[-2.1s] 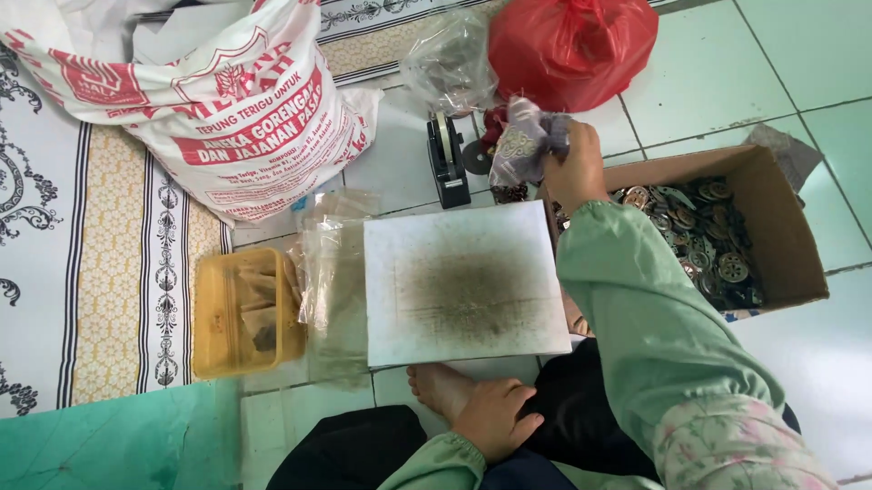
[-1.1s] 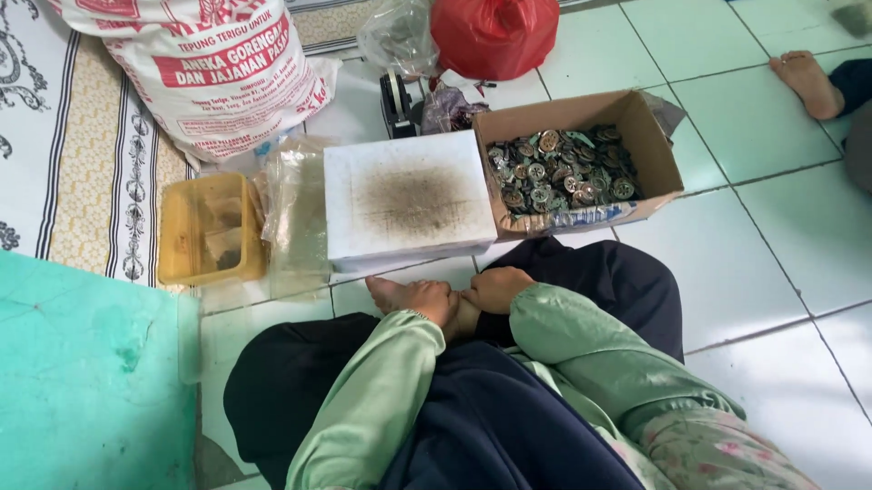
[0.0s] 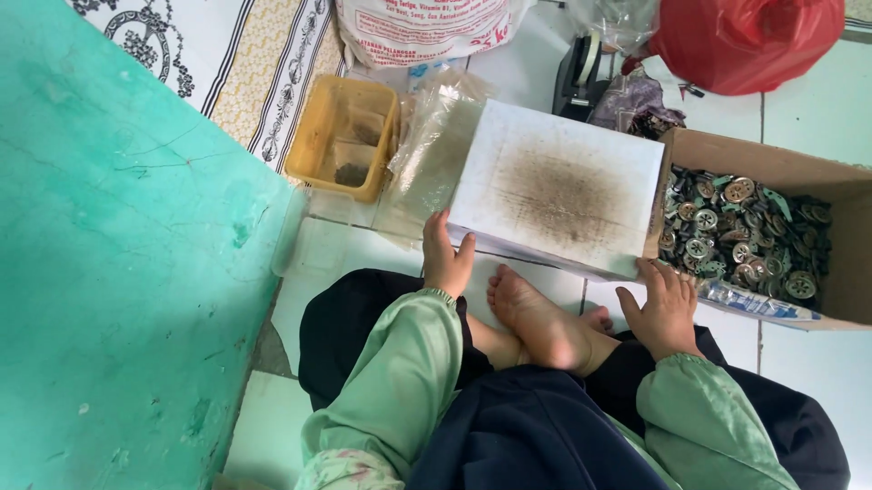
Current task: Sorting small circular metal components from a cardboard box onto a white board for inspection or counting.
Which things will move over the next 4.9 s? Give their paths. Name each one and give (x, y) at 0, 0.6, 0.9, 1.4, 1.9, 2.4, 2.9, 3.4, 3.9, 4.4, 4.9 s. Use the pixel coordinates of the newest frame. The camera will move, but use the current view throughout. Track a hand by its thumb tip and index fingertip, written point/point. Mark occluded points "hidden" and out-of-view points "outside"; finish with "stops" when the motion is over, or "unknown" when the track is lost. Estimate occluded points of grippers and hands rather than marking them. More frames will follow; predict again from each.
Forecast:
stained white board: (559, 188) (555, 189) (557, 193) (538, 189) stops
small dark metal piece: hidden hidden hidden hidden hidden hidden hidden hidden hidden (686, 221) (612, 230)
left hand: (473, 235)/(447, 208) (485, 233)/(464, 211) (487, 244)/(470, 223) (512, 255)/(506, 217) (577, 304)/(593, 279) (591, 302)/(603, 279) (651, 275)/(662, 253) (659, 270)/(668, 252) (656, 268)/(662, 251) (655, 265)/(656, 250) (602, 238)/(606, 229)
right hand: (617, 291)/(641, 261) (615, 284)/(644, 256) (625, 287)/(646, 263) (623, 293)/(640, 251) (644, 278)/(647, 256) (688, 247)/(673, 239) (652, 250)/(646, 246) (698, 219)/(689, 214) (689, 224)/(680, 223) (687, 226)/(682, 220) (623, 241)/(623, 231)

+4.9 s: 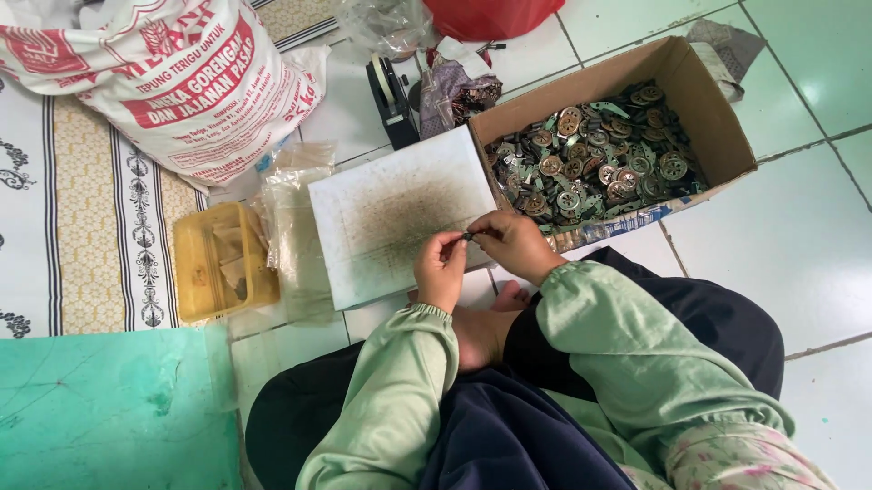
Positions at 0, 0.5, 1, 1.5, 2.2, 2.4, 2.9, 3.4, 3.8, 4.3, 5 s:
small dark metal piece: (466, 235) (410, 253) (409, 241) stops
small dark metal piece: hidden hidden hidden hidden hidden hidden (508, 220) (404, 254) (407, 257) stops
left hand: (464, 245)/(462, 236) (417, 262)/(405, 248) (486, 265)/(484, 245) (547, 261)/(545, 239) (535, 258)/(541, 240) (534, 257)/(539, 240) (505, 252)/(500, 217) (406, 271)/(395, 246) (435, 278)/(427, 251) (525, 247)/(516, 234) (522, 247)/(514, 234)
right hand: (480, 240)/(475, 232) (416, 243)/(414, 239) (517, 226)/(512, 208) (550, 220)/(547, 200) (563, 192)/(548, 196) (564, 190)/(553, 192) (509, 232)/(508, 214) (410, 252)/(407, 242) (440, 261)/(434, 251) (568, 194)/(562, 189) (530, 204)/(528, 201)

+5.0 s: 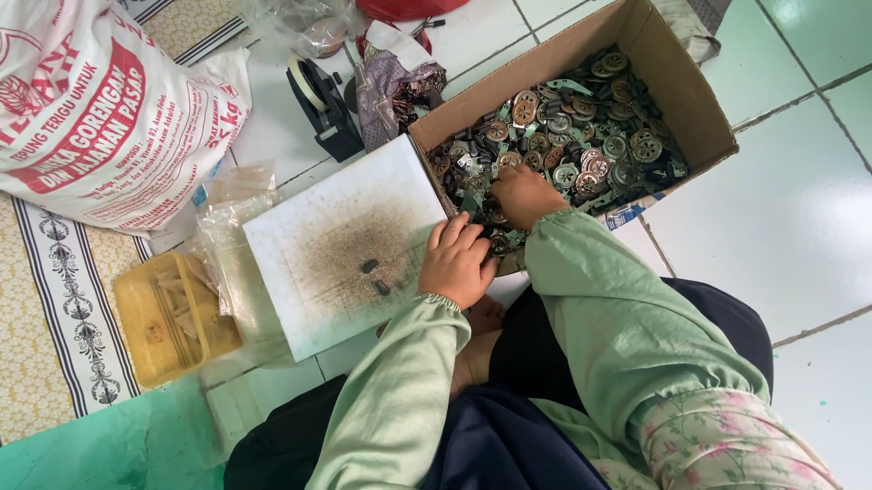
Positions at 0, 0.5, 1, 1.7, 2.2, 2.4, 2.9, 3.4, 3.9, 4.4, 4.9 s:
right hand: (503, 199)/(501, 195) (481, 220)/(480, 219) (525, 169)/(522, 167) (527, 178)/(523, 168) (516, 177)/(515, 166) (504, 175)/(499, 165) (494, 186)/(484, 172) (473, 204)/(468, 194) (479, 201)/(476, 191) (547, 166)/(539, 146) (526, 190)/(523, 172)

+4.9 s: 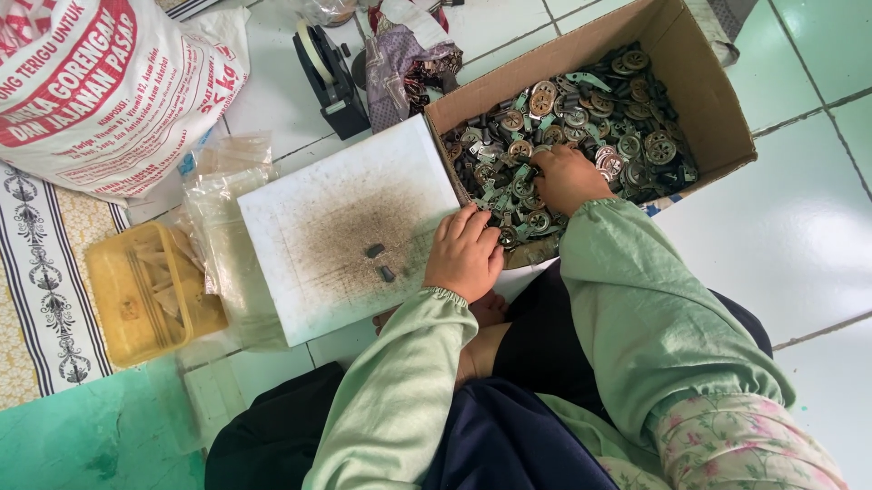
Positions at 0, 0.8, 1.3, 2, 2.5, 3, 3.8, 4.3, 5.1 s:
small dark metal piece: hidden hidden (528, 174) (547, 178) (540, 169) (544, 169) stops
left hand: (500, 245)/(495, 232) (498, 245)/(493, 230) (497, 244)/(493, 229) (497, 223)/(495, 211) (490, 193)/(507, 187) (475, 190)/(467, 189) (495, 212)/(488, 197) (494, 205)/(484, 195) (495, 192)/(492, 191)

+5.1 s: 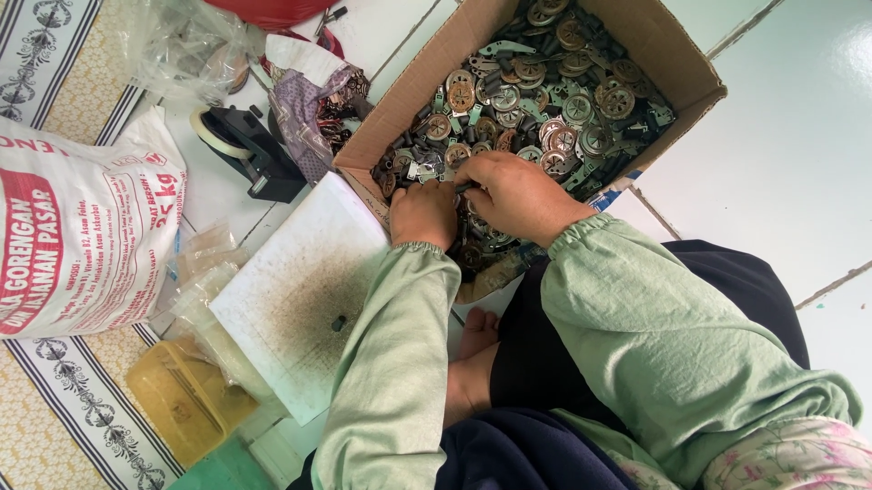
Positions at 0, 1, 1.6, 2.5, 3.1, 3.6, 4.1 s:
small dark metal piece: (463, 186) (459, 188) (457, 189) (451, 191) (441, 218) (437, 218) (401, 309)
left hand: (443, 203)/(443, 200) (453, 204)/(441, 198) (448, 204)/(441, 198) (441, 192)/(438, 185) (441, 229)/(437, 218) (431, 246)/(425, 226) (408, 312)/(399, 305)
right hand: (470, 194)/(462, 183) (469, 195)/(460, 183) (465, 197)/(458, 184) (465, 196)/(458, 185) (461, 208)/(446, 199) (453, 211)/(450, 208) (415, 303)/(412, 296)

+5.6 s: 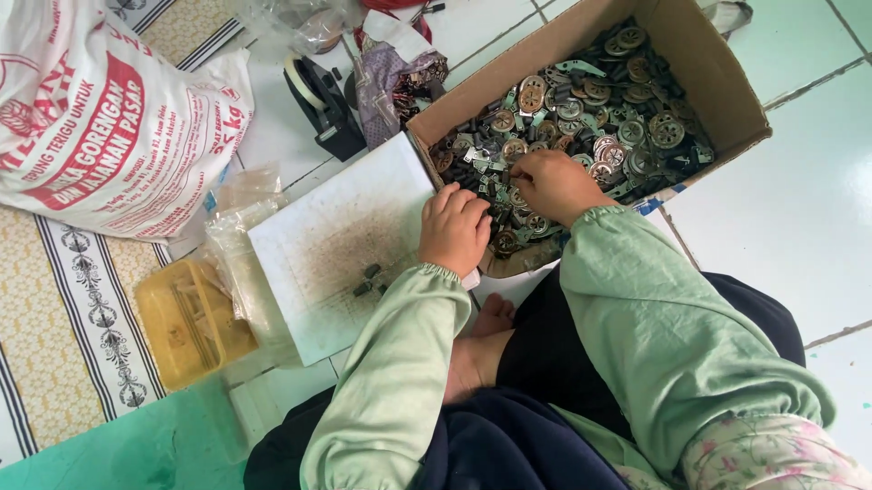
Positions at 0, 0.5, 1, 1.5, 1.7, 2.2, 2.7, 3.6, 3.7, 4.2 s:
right hand: (521, 181)/(517, 174) (496, 206)/(494, 206) (524, 176)/(522, 174) (483, 204)/(485, 198) (483, 202)/(485, 194) (478, 203)/(484, 195) (481, 203)/(482, 197) (482, 204)/(480, 195) (481, 204)/(481, 197) (495, 208)/(494, 199)

